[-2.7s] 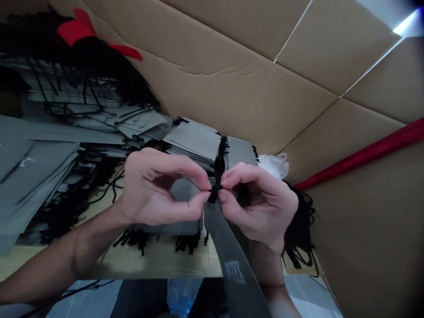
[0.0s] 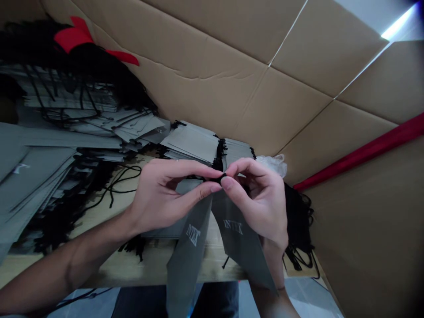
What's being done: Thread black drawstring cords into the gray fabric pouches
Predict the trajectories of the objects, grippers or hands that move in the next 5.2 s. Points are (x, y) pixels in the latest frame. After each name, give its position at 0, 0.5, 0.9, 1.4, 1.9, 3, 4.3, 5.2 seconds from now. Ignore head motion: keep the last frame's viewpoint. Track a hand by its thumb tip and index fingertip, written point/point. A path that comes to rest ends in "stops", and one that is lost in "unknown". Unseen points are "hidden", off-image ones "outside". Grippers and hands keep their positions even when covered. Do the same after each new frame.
gray INTEX fabric pouch: (187, 252) (193, 263) (186, 258) (226, 237) (193, 224) (178, 242) (166, 243) (169, 226)
gray INTEX fabric pouch: (240, 238) (233, 231) (225, 225) (233, 231) (241, 237) (235, 234) (243, 237) (239, 228)
black drawstring cord: (221, 178) (221, 177) (219, 177) (217, 181) (214, 179) (211, 186) (214, 186) (218, 183)
left hand: (220, 186)/(225, 178) (218, 186)/(223, 181) (218, 184)/(222, 182) (221, 188)/(219, 186) (207, 182)/(211, 187) (208, 187)/(194, 204) (211, 187)/(207, 202) (204, 182)/(205, 190)
right hand: (220, 178)/(224, 181) (221, 179)/(226, 185) (221, 179)/(225, 184) (222, 174)/(227, 178) (206, 192)/(215, 178) (202, 201)/(208, 195) (209, 193)/(216, 195) (207, 196)/(222, 177)

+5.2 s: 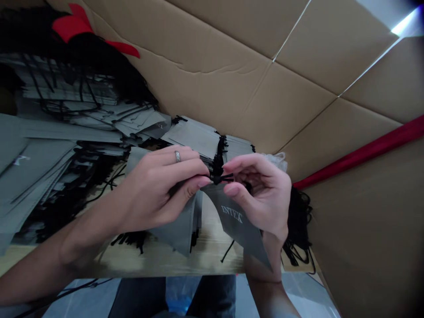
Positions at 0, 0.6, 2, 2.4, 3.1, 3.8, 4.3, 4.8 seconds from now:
gray INTEX fabric pouch: (169, 219) (175, 219) (175, 238) (142, 255) (175, 228) (190, 233) (193, 234) (194, 234)
gray INTEX fabric pouch: (238, 223) (232, 226) (230, 224) (231, 215) (230, 224) (230, 206) stops
black drawstring cord: (219, 178) (215, 183) (212, 180) (214, 177) (209, 175) (224, 177) stops
left hand: (205, 177)/(205, 185) (198, 178)/(198, 197) (208, 179)/(194, 200) (209, 176)/(203, 197) (211, 179)/(215, 173) (220, 180)/(223, 175) (224, 182)/(225, 176) (224, 183)/(226, 177)
right hand: (208, 191)/(223, 173) (210, 177)/(222, 182) (205, 194)/(216, 182) (214, 181)/(218, 177) (213, 175)/(221, 178) (292, 188)/(257, 174) (298, 186)/(259, 173) (275, 183)/(258, 171)

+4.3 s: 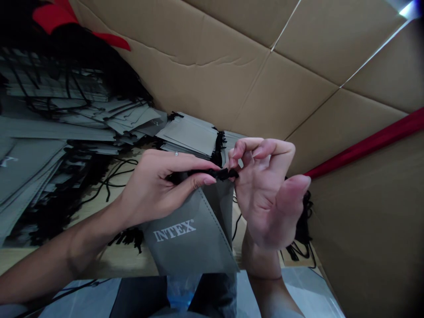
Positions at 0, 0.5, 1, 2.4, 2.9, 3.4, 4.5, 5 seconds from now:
gray INTEX fabric pouch: (187, 234) (188, 234) (195, 218) (179, 236) (184, 238) hidden (181, 232) (181, 233)
gray INTEX fabric pouch: (225, 205) (226, 205) (238, 215) (243, 232) (242, 231) (235, 227) (232, 225) (231, 225)
black drawstring cord: (221, 174) (222, 175) (215, 167) (202, 176) (203, 177) (204, 177) (204, 170) (202, 173)
left hand: (219, 179)/(221, 173) (220, 180)/(222, 173) (209, 169)/(218, 169) (196, 183)/(196, 191) (198, 185)/(194, 194) unknown
right hand: (298, 183)/(256, 169) (272, 180)/(254, 167) (219, 171)/(218, 176) (210, 180)/(204, 186) (209, 178)/(203, 184) (211, 177)/(205, 186) (211, 172)/(206, 178) (211, 174)/(204, 183)

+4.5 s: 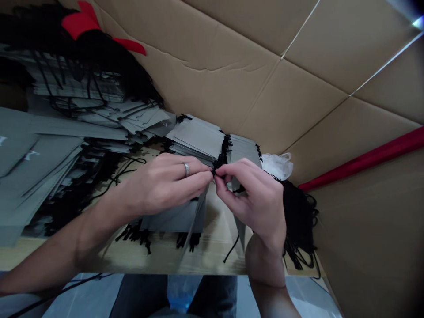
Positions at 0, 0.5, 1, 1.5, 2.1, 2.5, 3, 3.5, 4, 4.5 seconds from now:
gray INTEX fabric pouch: (191, 231) (192, 232) (165, 237) (173, 222) (168, 219) (174, 204) (176, 197) (177, 189) (178, 194) (181, 195)
gray INTEX fabric pouch: (240, 228) (240, 227) (233, 231) (232, 229) (232, 222) (238, 229) (235, 224) (239, 222) (232, 225) (234, 220)
black drawstring cord: (214, 172) (213, 175) (215, 177) (215, 171) (223, 169) (222, 175) (222, 177) (220, 178) (217, 182) (218, 182)
left hand: (207, 181)/(211, 186) (207, 177)/(207, 183) (210, 178)/(209, 180) (210, 172)/(212, 181) (221, 181)/(224, 179) (213, 176)/(218, 185) (211, 181)/(213, 191) (206, 180)/(210, 194) (202, 184)/(198, 205) (216, 187)/(195, 203)
right hand: (220, 175)/(216, 181) (221, 177)/(214, 185) (224, 176)/(220, 182) (222, 173)/(217, 183) (230, 170)/(226, 178) (224, 179)/(228, 171) (220, 178)/(229, 179) (209, 193)/(217, 177) (214, 189)/(222, 185) (208, 196)/(217, 188)

